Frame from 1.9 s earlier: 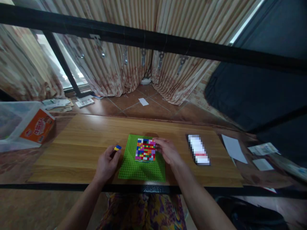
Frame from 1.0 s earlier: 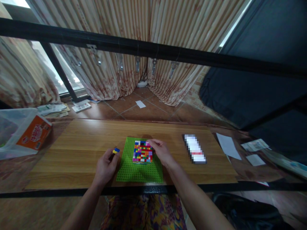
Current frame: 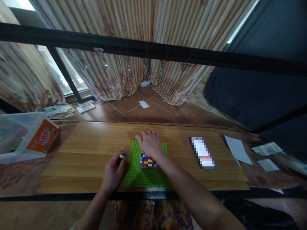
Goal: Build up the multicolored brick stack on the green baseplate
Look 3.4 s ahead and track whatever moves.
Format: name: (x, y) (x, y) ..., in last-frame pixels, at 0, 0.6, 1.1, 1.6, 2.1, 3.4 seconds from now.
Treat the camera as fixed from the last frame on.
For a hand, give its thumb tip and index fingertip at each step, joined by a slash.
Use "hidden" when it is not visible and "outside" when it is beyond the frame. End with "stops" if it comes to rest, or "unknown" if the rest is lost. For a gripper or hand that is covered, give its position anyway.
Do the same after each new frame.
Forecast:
left hand: (126, 159)/(126, 159) (125, 159)/(126, 161) (122, 159)/(121, 151) stops
right hand: (136, 136)/(141, 135) (131, 135)/(137, 141) (133, 133)/(137, 141) (141, 135)/(143, 141) (143, 131)/(143, 138) (152, 168)/(161, 141)

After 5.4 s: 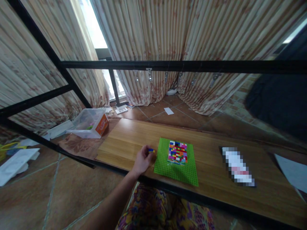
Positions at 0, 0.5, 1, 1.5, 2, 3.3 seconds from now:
small blue brick: (151, 150) (151, 150) (153, 151) (166, 186) hidden (183, 174)
small yellow brick: hidden (150, 152) (156, 161) (163, 173) (172, 190) (151, 157)
left hand: (153, 153)/(152, 151) (153, 153)/(153, 152) (155, 155)/(156, 154) (165, 190)/(162, 193) (175, 199)/(169, 204) (156, 159)/(154, 159)

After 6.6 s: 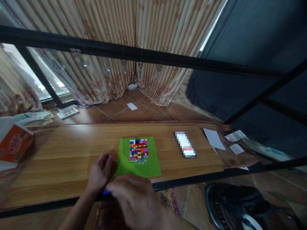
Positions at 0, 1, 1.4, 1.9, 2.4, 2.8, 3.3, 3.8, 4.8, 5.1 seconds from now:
small blue brick: (106, 192) (134, 145) (133, 145) (132, 144) (134, 143) (136, 142) stops
right hand: (123, 185)/(112, 185) (134, 145)/(131, 144) (134, 145)/(132, 144) (133, 145)/(132, 144) (134, 145)/(132, 143) (130, 143)/(132, 142) (131, 143)/(131, 142) (132, 141)/(131, 142) (126, 144)/(132, 143) (126, 143)/(131, 143)

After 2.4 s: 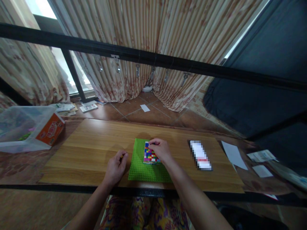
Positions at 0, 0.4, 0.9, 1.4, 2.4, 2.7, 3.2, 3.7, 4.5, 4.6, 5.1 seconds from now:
right hand: (149, 146)/(148, 144) (146, 143)/(147, 143) (147, 143)/(147, 143) (148, 142)/(147, 142) (143, 144)/(147, 144) (143, 143)/(147, 144) (147, 141)/(147, 144) (148, 141)/(147, 144) (151, 146)/(146, 144) stops

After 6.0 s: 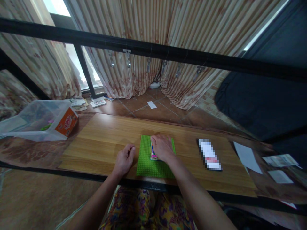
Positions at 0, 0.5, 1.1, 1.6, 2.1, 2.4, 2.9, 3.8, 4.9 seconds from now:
left hand: (135, 149)/(136, 150) (135, 149)/(136, 150) (134, 148)/(135, 152) (136, 155)/(135, 156) (139, 161)/(140, 164) (139, 162)/(141, 163) (139, 161)/(140, 162) (131, 148)/(133, 147) (134, 145)/(134, 147)
right hand: (152, 138)/(150, 143) (161, 138)/(160, 132) (159, 165)/(158, 152) (149, 178)/(144, 173) (136, 173)/(136, 169) (136, 170)/(137, 168) (141, 173)/(139, 170) (173, 158)/(173, 152) (168, 135)/(165, 135)

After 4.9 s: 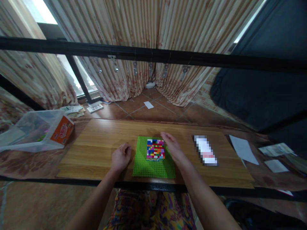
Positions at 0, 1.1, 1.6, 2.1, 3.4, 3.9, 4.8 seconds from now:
left hand: (130, 148)/(131, 149) (150, 141)/(151, 141) (151, 142)/(151, 141) (151, 138)/(153, 141) (153, 139)/(152, 140) (155, 147)/(152, 146) (152, 141)/(150, 138)
right hand: (162, 135)/(160, 135) (158, 140)/(155, 138) (158, 140)/(155, 141) (162, 136)/(155, 139) (166, 136)/(158, 136) (156, 168)/(162, 153) (160, 173)/(163, 156)

